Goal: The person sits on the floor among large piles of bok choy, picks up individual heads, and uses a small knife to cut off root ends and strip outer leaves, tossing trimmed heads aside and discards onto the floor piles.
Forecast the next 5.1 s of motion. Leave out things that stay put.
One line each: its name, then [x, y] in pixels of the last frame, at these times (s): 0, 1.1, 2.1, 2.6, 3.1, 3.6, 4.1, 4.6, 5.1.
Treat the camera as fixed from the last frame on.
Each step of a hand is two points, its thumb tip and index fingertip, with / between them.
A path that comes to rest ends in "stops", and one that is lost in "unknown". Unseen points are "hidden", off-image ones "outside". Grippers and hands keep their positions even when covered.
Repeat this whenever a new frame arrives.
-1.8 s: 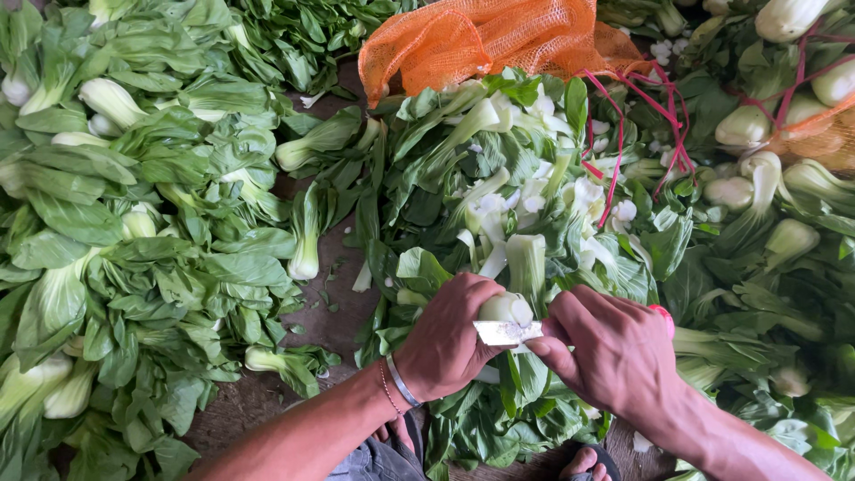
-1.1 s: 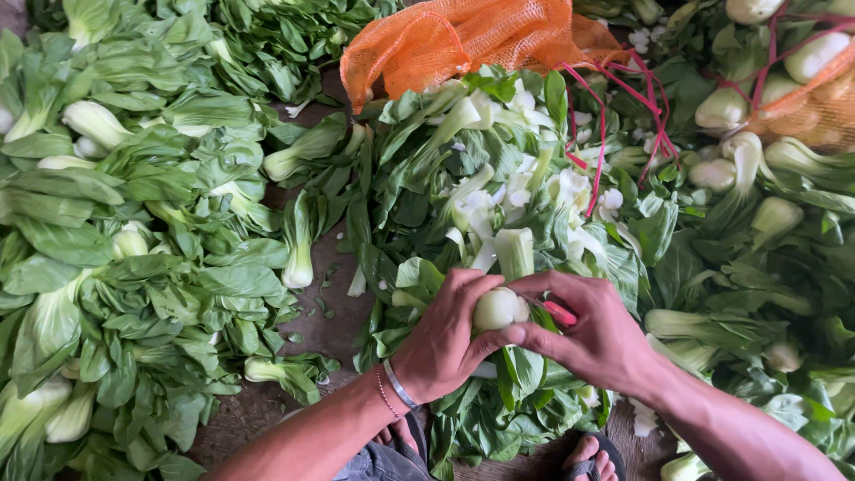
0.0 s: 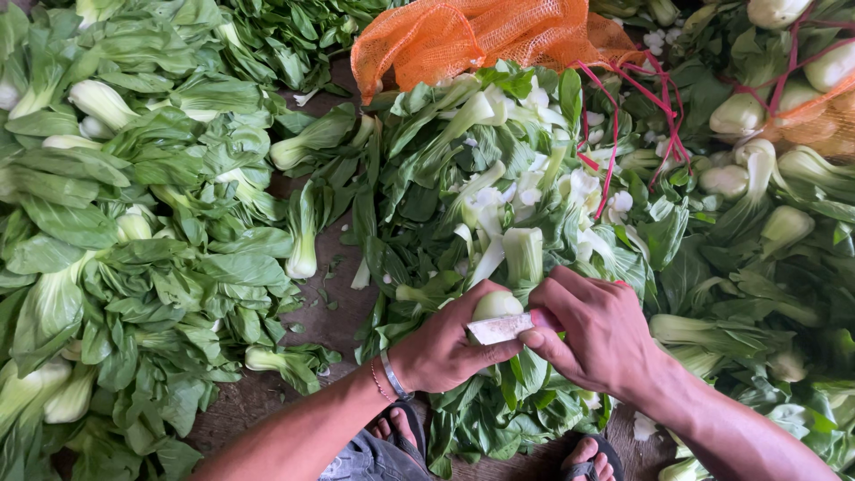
small knife with red handle: [534, 321] [594, 266] [785, 428] [745, 445] [757, 384] [771, 304] [548, 262] [550, 304] [551, 308]
small bok choy head: [498, 314] [355, 42] hidden hidden hidden hidden hidden hidden hidden
medium bok choy head: hidden hidden [690, 337] [690, 337] [676, 338] [703, 298] [497, 268] [494, 285] [502, 296]
left hand: [521, 349]/[518, 315] [211, 30]/[306, 82] [450, 387]/[453, 319] [461, 414]/[462, 339] [480, 431]/[473, 354] [510, 371]/[501, 319] [523, 310]/[509, 237] [516, 329]/[508, 265] [523, 344]/[521, 284]
right hand: [523, 328]/[546, 311] [604, 255]/[588, 282] [759, 415]/[786, 412] [678, 394]/[693, 380] [673, 349]/[678, 307] [715, 324]/[714, 282] [528, 277]/[505, 262] [535, 320]/[563, 296] [529, 324]/[555, 296]

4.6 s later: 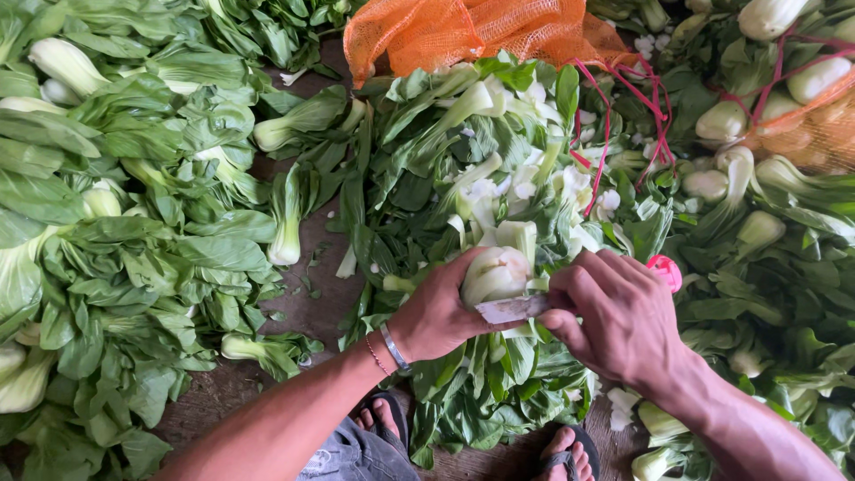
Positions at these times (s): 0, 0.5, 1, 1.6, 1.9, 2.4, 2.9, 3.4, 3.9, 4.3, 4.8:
small knife with red handle: [554, 302] [554, 305] [557, 315] [603, 231] [557, 276] [592, 272] [547, 290] [543, 289] [600, 224] [580, 256] [616, 286]
medium bok choy head: [496, 281] [504, 292] [505, 301] [507, 302] [511, 287] [545, 293] [501, 265] [504, 270] [506, 296] [504, 323] hidden
left hand: [520, 325]/[511, 262] [526, 340]/[522, 281] [516, 346]/[521, 266] [520, 353]/[515, 291] [540, 332]/[517, 255] [505, 278]/[488, 222] [527, 300]/[500, 247] [515, 301]/[492, 253] [518, 312]/[499, 260] [527, 350]/[487, 325] [105, 7]/[208, 52]
right hand: [540, 317]/[566, 294] [533, 321]/[557, 294] [536, 333]/[568, 307] [598, 234]/[620, 236] [531, 312]/[520, 260] [569, 318]/[536, 270] [532, 300]/[562, 275] [525, 301]/[558, 278] [596, 225]/[618, 214] [585, 251]/[590, 272] [618, 269]/[613, 294]

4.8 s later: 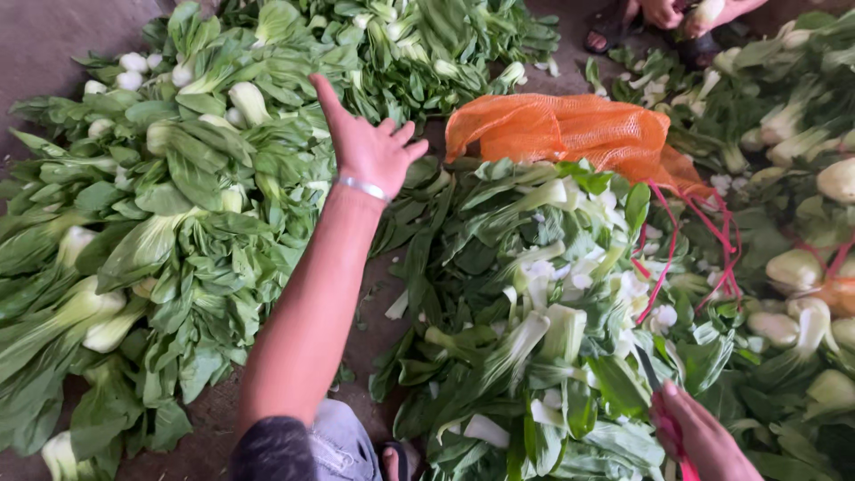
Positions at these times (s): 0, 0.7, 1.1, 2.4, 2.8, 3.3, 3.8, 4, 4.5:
small knife with red handle: [664, 408] outside outside outside [612, 389] [626, 365] [640, 323] [618, 322] [614, 352]
large bok choy head: outside outside outside [678, 458] [562, 362] [519, 356] [490, 332] [505, 334] [529, 320]
left hand: [318, 84]/[360, 120] [467, 404]/[480, 355] [465, 449]/[485, 368] [518, 458]/[526, 394] [565, 406]/[557, 322] [510, 343]/[537, 329] [477, 292]/[517, 316] [480, 284]/[515, 303] [537, 361]/[510, 268]
right hand: [669, 390]/[659, 415] outside outside outside/[696, 450] [565, 409]/[559, 381] [574, 380]/[589, 332] [614, 326]/[635, 308] [616, 340]/[622, 315] [616, 366]/[614, 342]

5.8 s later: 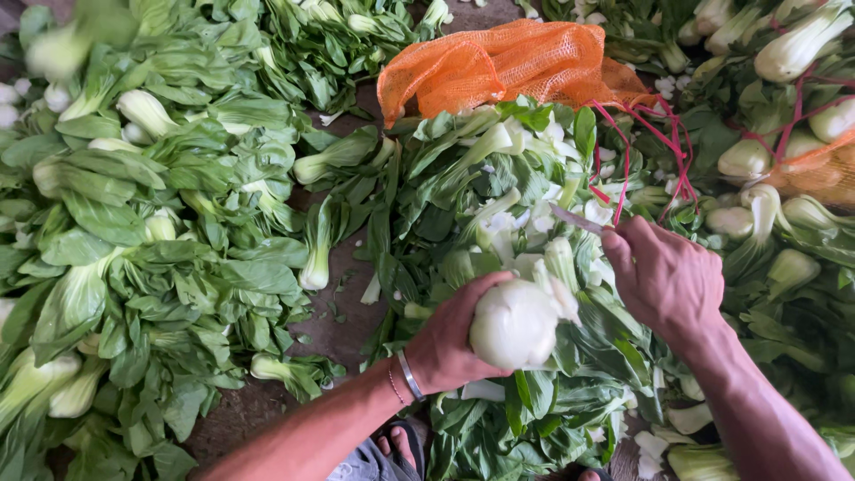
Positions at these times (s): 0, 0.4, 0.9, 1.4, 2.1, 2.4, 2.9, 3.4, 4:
small knife with red handle: [604, 232] [598, 258] [584, 284] [560, 334] [562, 302] [542, 322] [543, 335] [559, 296] [541, 358]
large bok choy head: [514, 325] [479, 295] [468, 298] [498, 310] [483, 320] [486, 318] [491, 325] [494, 348] [500, 328]
left hand: [512, 375]/[501, 278] [459, 274]/[485, 268] [454, 301]/[480, 260] [496, 358]/[502, 280] [467, 307]/[506, 281] [482, 354]/[515, 303] [485, 379]/[516, 316] [487, 410]/[521, 340] [499, 388]/[508, 306]
right hand: [601, 235]/[622, 243] [611, 254]/[581, 279] [557, 306]/[548, 280] [524, 354]/[528, 280] [553, 314]/[568, 281] [546, 329]/[562, 311] [537, 349]/[562, 322] [554, 299]/[586, 301] [543, 366]/[570, 357]

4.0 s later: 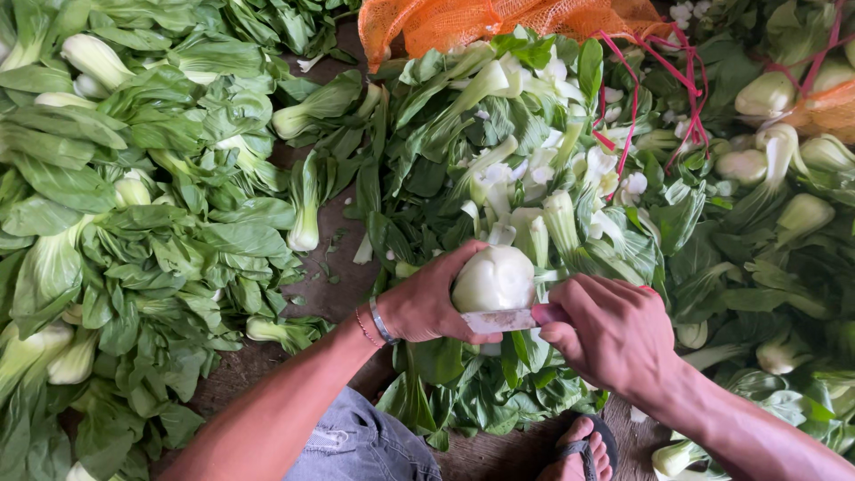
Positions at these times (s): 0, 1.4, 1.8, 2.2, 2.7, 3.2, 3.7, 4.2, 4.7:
small knife with red handle: [537, 315] [559, 296] [590, 241] [582, 250] [601, 243] [587, 290] [579, 278] [725, 308] [822, 475]
large bok choy head: [494, 285] [498, 294] [495, 274] [525, 302] [519, 298] [400, 215] [59, 225] hidden hidden
left hand: [493, 347]/[503, 261] [501, 356]/[504, 258] [488, 314]/[477, 223] [511, 358]/[527, 265] [508, 314]/[520, 257] [419, 204]/[427, 200] [43, 211]/[103, 183] [319, 180]/[314, 173] [484, 409]/[516, 328]
right hand: [540, 324]/[568, 313] [546, 312]/[581, 307] [589, 253]/[593, 262] [548, 273]/[531, 249] [573, 243]/[547, 237] [549, 291]/[544, 286] [531, 274]/[533, 274] [699, 296]/[697, 289] [711, 446]/[727, 411]

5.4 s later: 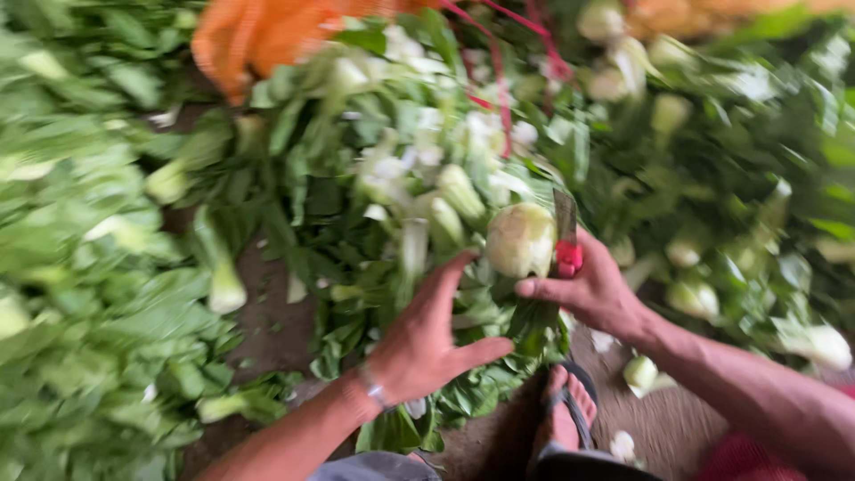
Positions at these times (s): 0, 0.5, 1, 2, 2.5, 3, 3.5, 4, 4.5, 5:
small knife with red handle: [568, 250] [491, 263] [494, 271] [548, 168] [518, 249] [495, 224] [510, 243] [486, 266] [476, 280] [483, 285]
round-based bok choy head: [521, 242] [422, 245] [448, 257] [462, 280] [450, 276] [434, 243] [446, 265] [429, 255] [440, 270] [440, 276]
left hand: [506, 347]/[467, 251] [458, 290]/[414, 208] [477, 298]/[440, 225] [482, 332]/[463, 250] [469, 314]/[439, 233] [420, 270]/[413, 213] [462, 303]/[430, 215] [461, 304]/[459, 247] [460, 313]/[454, 262] [464, 313]/[448, 251]
right hand: [528, 289]/[530, 237] [485, 274]/[504, 246] [481, 287]/[518, 262] [541, 167]/[568, 181] [489, 284]/[475, 226] [463, 251]/[448, 207] [488, 280]/[469, 231] [484, 284]/[505, 248] [468, 295]/[504, 262] [473, 305]/[515, 269]

